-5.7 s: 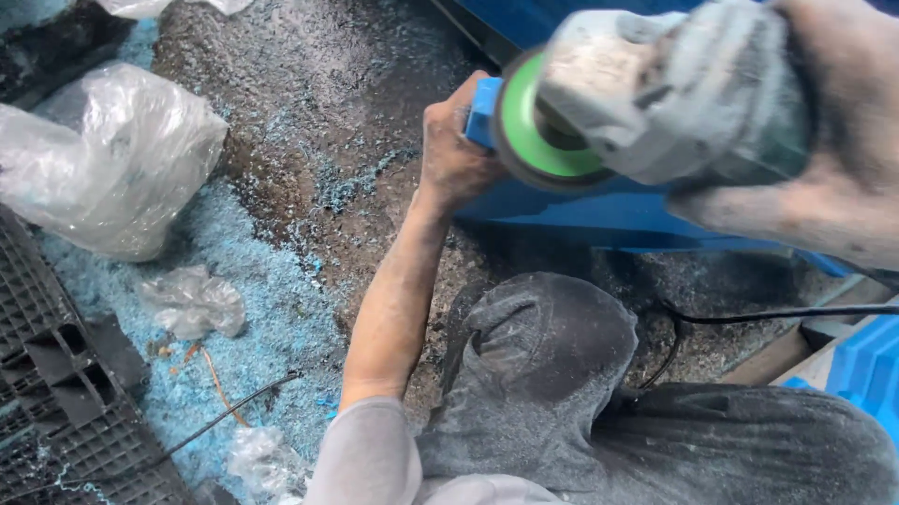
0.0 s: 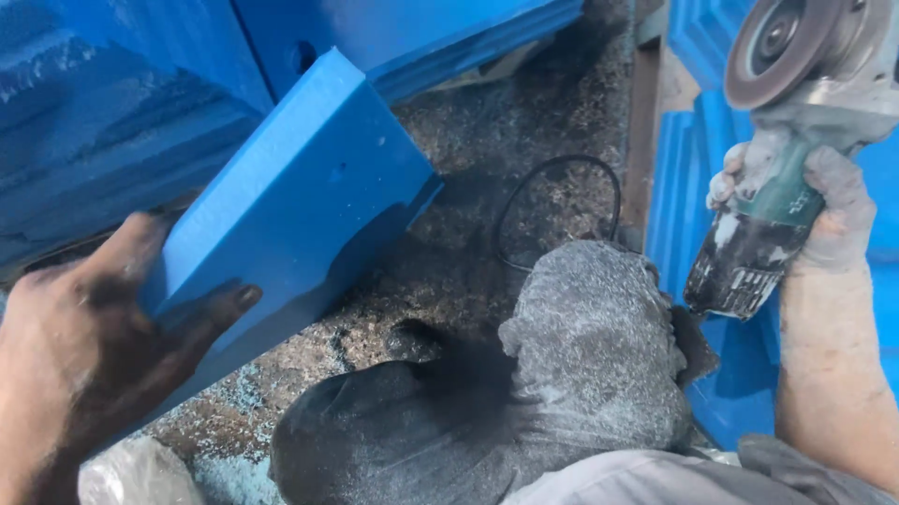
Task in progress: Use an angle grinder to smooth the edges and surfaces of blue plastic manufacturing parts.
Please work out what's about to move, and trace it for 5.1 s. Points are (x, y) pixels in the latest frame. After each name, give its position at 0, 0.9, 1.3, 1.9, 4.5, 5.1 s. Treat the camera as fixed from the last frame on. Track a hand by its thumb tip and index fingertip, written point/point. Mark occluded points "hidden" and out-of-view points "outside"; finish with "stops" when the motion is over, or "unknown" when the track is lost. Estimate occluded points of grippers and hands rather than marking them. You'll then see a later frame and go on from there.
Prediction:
angle grinder: (794, 154) (709, 265) (723, 306) (762, 354) (696, 343) (623, 261)
blue plastic plate with corner holes: hidden (415, 294) (414, 321) (471, 253) (393, 175) (382, 196)
right hand: (823, 168)/(774, 150) (732, 262)/(703, 259) (737, 307)/(710, 305) (776, 361)/(741, 356) (726, 377)/(682, 375) (635, 268)/(612, 268)

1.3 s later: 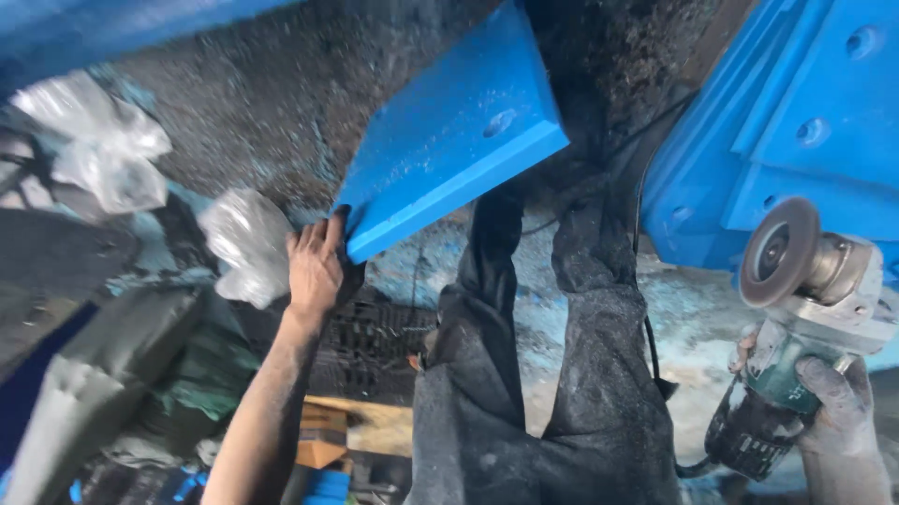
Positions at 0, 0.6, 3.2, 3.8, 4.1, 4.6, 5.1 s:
angle grinder: (794, 344) (787, 382) (734, 330) (723, 292) (634, 301) (573, 249) (481, 236)
blue plastic plate with corner holes: (449, 147) (544, 121) outside outside stops
blue plastic plate with corner holes: hidden outside outside outside outside outside (29, 147)
left hand: (339, 243)/(335, 204) (468, 273)/(480, 185) outside (313, 191)/(266, 173) (98, 122)/outside (200, 149)/(129, 145) (74, 68)/(10, 62)
right hand: (806, 368)/(783, 322) (792, 407)/(767, 362) (734, 397)/(696, 346) (729, 332)/(706, 274) (630, 327)/(625, 267) (562, 292)/(564, 228) (474, 290)/(470, 219)

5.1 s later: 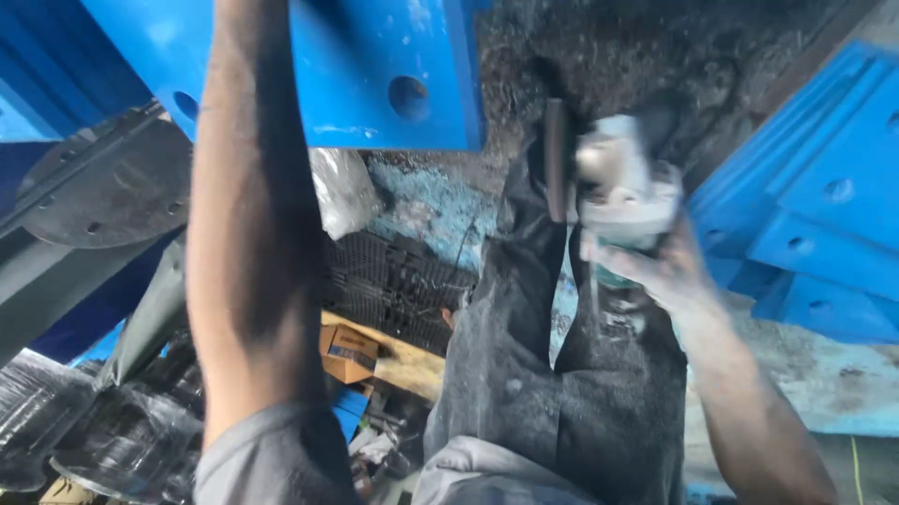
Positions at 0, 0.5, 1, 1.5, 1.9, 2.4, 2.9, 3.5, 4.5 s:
angle grinder: (622, 217) (563, 214) (569, 218) (575, 216) (573, 195) (594, 15) (599, 25) (577, 96) outside
blue plastic plate with corner holes: (309, 49) (307, 53) (288, 33) stops
left hand: outside outside (315, 97)/(271, 75) (315, 109)/(265, 84) outside outside outside outside outside
right hand: (606, 263)/(611, 199) (547, 250)/(550, 192) (552, 257)/(572, 189) (556, 260)/(574, 191) (558, 240)/(575, 168) (564, 78)/(567, 4) (568, 88)/outside (558, 144)/(568, 68) outside

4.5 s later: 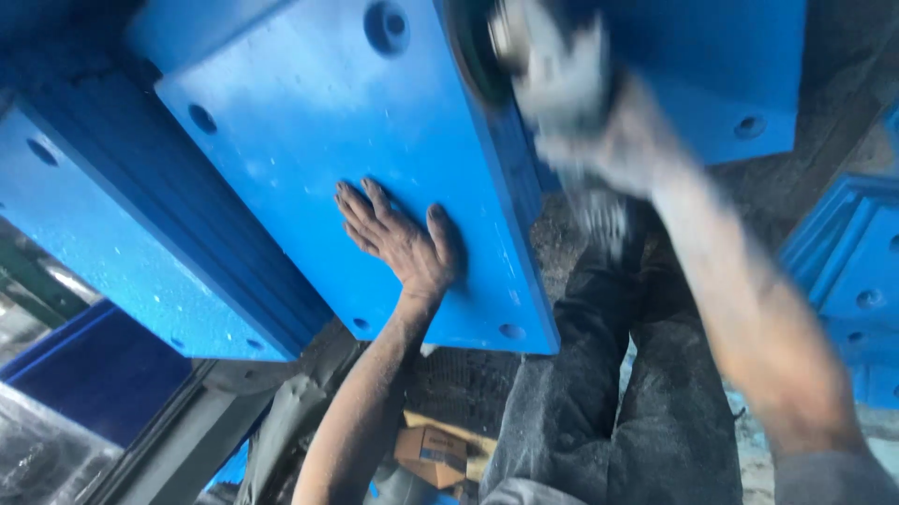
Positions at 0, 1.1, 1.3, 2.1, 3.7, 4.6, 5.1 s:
angle grinder: (565, 98) (573, 157) (596, 295) (755, 375) (765, 398) (693, 361) (674, 278)
blue plastic plate with corner holes: (358, 175) (358, 175) (358, 175) (557, 146) (575, 49) (465, 95) (384, 128)
left hand: (437, 207)/(362, 182) (431, 212)/(357, 189) (422, 205)/(354, 190) (413, 254)/(376, 246) (340, 233)/(296, 250) unknown
right hand: (539, 157)/(545, 88) (557, 191)/(555, 143) (586, 346)/(588, 263) (745, 404)/(732, 354) (777, 419)/(749, 392) (670, 400)/(673, 359) (659, 330)/(655, 269)

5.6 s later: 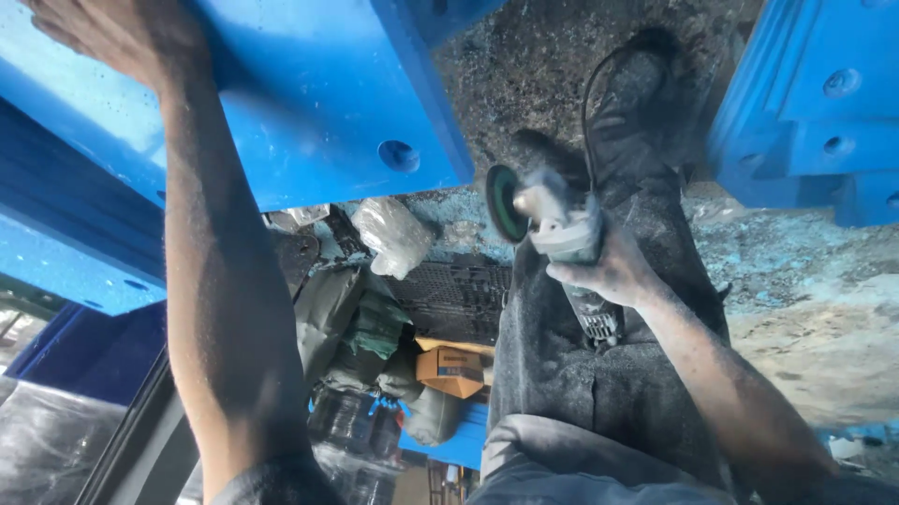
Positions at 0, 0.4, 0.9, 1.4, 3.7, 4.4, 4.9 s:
angle grinder: (565, 241) (536, 192) outside outside (663, 240) (613, 242) (570, 225)
blue plastic plate with corner holes: (253, 70) (253, 70) (253, 70) (253, 70) (239, 110) (248, 120) (182, 78)
left hand: outside outside outside outside outside (117, 108)/(55, 121) (137, 108)/(69, 116)
right hand: (553, 272)/(564, 209) (522, 234)/(530, 156) outside outside (649, 258)/(643, 214) (597, 285)/(593, 222) (560, 269)/(566, 180)

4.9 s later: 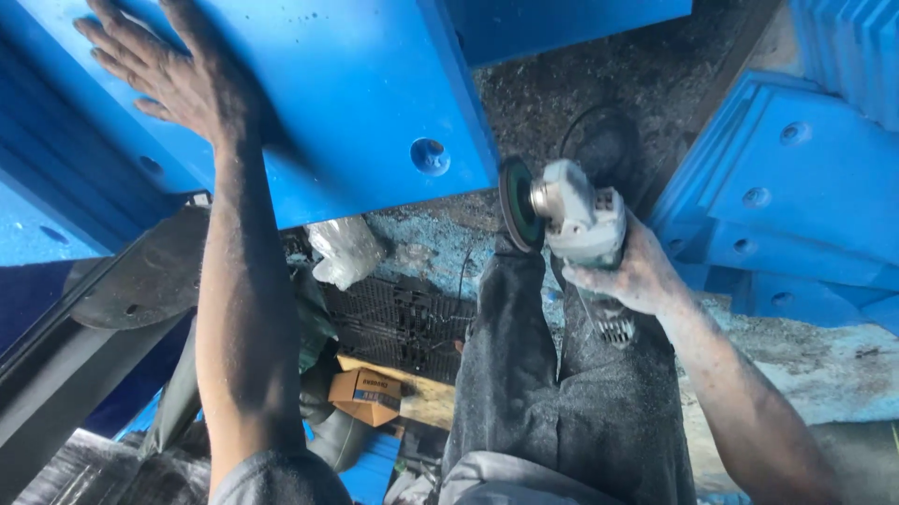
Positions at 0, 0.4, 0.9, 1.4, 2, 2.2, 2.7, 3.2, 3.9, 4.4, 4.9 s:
angle grinder: (583, 238) (569, 229) (564, 195) (530, 105) outside outside outside outside (566, 209) (635, 261) (697, 243)
blue plastic plate with corner holes: (288, 77) (288, 77) (288, 77) (288, 77) (288, 77) (288, 77) (288, 77) (288, 77) (289, 86) (271, 110) (229, 46)
left hand: (182, 32)/(101, 17) (182, 31)/(107, 14) (180, 27)/(107, 13) (185, 24)/(104, 11) (219, 52)/(131, 49) (220, 54)/(133, 55) (232, 55)/(143, 51) (233, 52)/(144, 49) (174, 26)/(98, 26) (301, 78)/(219, 46) (213, 189)/(240, 182)
right hand: (572, 272)/(582, 201) (550, 257)/(566, 180) (542, 230)/(549, 159) (508, 155)/(521, 63) outside outside outside outside (555, 249)/(550, 200) (621, 291)/(619, 231) (666, 274)/(679, 226)

